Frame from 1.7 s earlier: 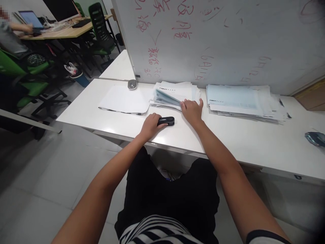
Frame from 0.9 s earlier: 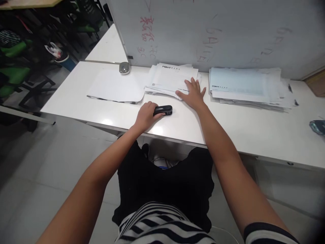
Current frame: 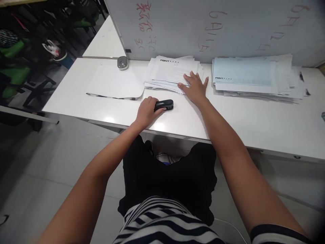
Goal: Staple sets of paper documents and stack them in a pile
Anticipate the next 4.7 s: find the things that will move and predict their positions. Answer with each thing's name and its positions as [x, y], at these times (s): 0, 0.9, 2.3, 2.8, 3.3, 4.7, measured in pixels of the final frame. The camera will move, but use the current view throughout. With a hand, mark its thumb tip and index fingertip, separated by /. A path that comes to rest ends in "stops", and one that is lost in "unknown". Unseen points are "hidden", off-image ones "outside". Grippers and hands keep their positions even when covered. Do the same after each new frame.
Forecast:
paper set with white PONY text page: [175, 73] [199, 49] [220, 120] [211, 103] [227, 110] [209, 122]
left hand: [164, 109]/[158, 104] [181, 86]/[182, 85] [234, 121]/[239, 114] [226, 116]/[223, 108] [226, 110]/[227, 104] [184, 129]/[183, 122]
right hand: [179, 83]/[183, 76] [199, 71]/[200, 58] [253, 133]/[268, 111] [225, 122]/[252, 107] [234, 122]/[258, 108] [230, 139]/[229, 135]

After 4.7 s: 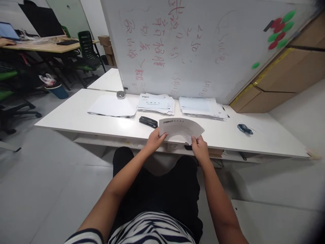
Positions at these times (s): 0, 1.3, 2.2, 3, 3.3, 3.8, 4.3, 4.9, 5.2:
paper set with white PONY text page: [181, 128] [177, 138] [163, 139] [163, 139] [173, 137] [198, 118] [190, 103] [193, 104] [193, 104]
left hand: [167, 133]/[165, 130] [150, 125]/[149, 119] [161, 114]/[159, 114] [158, 108]/[159, 111] [148, 125]/[146, 119] [147, 124]/[143, 120] stops
right hand: [194, 137]/[194, 137] [189, 146]/[189, 146] [175, 145]/[173, 148] [167, 153]/[163, 156] [185, 147]/[186, 150] [207, 128]/[208, 133] [184, 105]/[188, 99] [164, 107]/[163, 109] [166, 107]/[164, 109]

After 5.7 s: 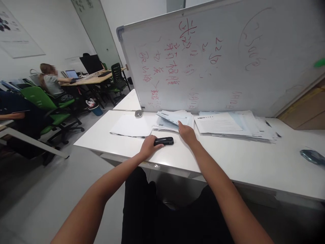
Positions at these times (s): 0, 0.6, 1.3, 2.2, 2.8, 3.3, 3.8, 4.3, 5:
black stapler: [164, 141] [163, 142] [163, 142] [163, 141] [151, 149] stops
paper set with pale blue PONY cover: [172, 118] [168, 123] [171, 118] [176, 114] [192, 144] [183, 162] [180, 161] [184, 140] [186, 148]
left hand: [163, 145]/[157, 142] [162, 145]/[157, 142] [162, 145]/[157, 142] [162, 144]/[158, 141] [161, 151]/[162, 146] [166, 159]/[166, 152] [170, 150]/[167, 147] [175, 146]/[171, 135] [178, 155]/[177, 149]
right hand: [181, 128]/[179, 122] [179, 129]/[178, 126] [184, 125]/[184, 120] [193, 120]/[194, 119] [220, 167]/[222, 162] [218, 180]/[218, 174] [202, 179]/[197, 165] [195, 152]/[202, 146] [197, 177]/[202, 163]

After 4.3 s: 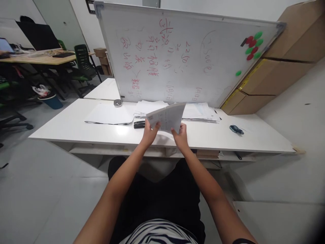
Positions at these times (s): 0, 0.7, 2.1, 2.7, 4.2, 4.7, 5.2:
black stapler: [140, 125] [140, 125] [148, 127] [150, 128] [152, 125] stops
paper set with pale blue PONY cover: [166, 118] [167, 124] [164, 141] [166, 145] hidden [195, 110] [195, 110]
left hand: [159, 122]/[155, 116] [162, 130]/[160, 128] [149, 130]/[148, 125] [154, 119]/[150, 125] [150, 129]/[150, 123] stops
right hand: [173, 128]/[178, 124] [175, 145]/[178, 137] [174, 150]/[172, 150] [179, 150]/[181, 152] unknown

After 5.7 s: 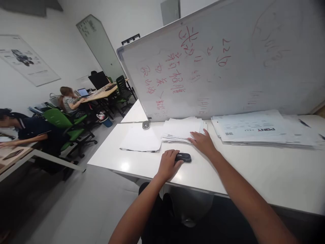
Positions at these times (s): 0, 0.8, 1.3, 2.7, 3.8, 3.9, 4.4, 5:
black stapler: [182, 157] [182, 158] [182, 158] [181, 158] [174, 158] stops
paper set with PONY table form: [182, 128] [182, 129] [181, 130] [181, 131] [206, 186] [206, 194] [208, 175] [200, 173]
left hand: [182, 162]/[180, 152] [182, 161]/[180, 152] [182, 161]/[180, 152] [181, 161]/[179, 152] [179, 186]/[186, 177] [190, 194]/[188, 182] [173, 181]/[165, 169] [179, 182]/[179, 175]
right hand: [189, 139]/[189, 134] [194, 139]/[191, 136] [192, 141]/[190, 137] [195, 143]/[192, 139] [252, 207]/[243, 198] [257, 215]/[247, 202] [231, 193]/[229, 182] [217, 193]/[215, 183]

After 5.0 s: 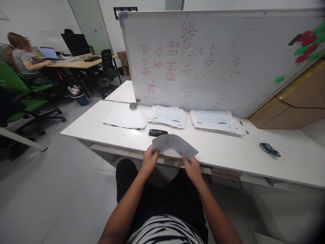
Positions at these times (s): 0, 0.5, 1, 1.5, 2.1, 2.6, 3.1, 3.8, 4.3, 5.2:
black stapler: [158, 133] [161, 133] [162, 137] [162, 140] [159, 138] [162, 140] [160, 136] stops
paper set with PONY table form: [175, 145] [191, 164] [184, 154] [175, 160] [175, 161] [175, 158] [195, 153] [211, 117] stops
left hand: [159, 148]/[159, 144] [164, 137]/[159, 128] [163, 139]/[161, 133] [163, 133]/[162, 135] [174, 131]/[173, 121] [165, 138]/[164, 133] [160, 138]/[157, 133] stops
right hand: [184, 155]/[184, 151] [201, 176]/[201, 171] [193, 164]/[194, 160] [184, 170]/[181, 167] [179, 170]/[177, 171] [185, 169]/[185, 166] [207, 166]/[207, 161] [220, 120]/[237, 114] [177, 125]/[176, 121] [182, 124]/[179, 121]

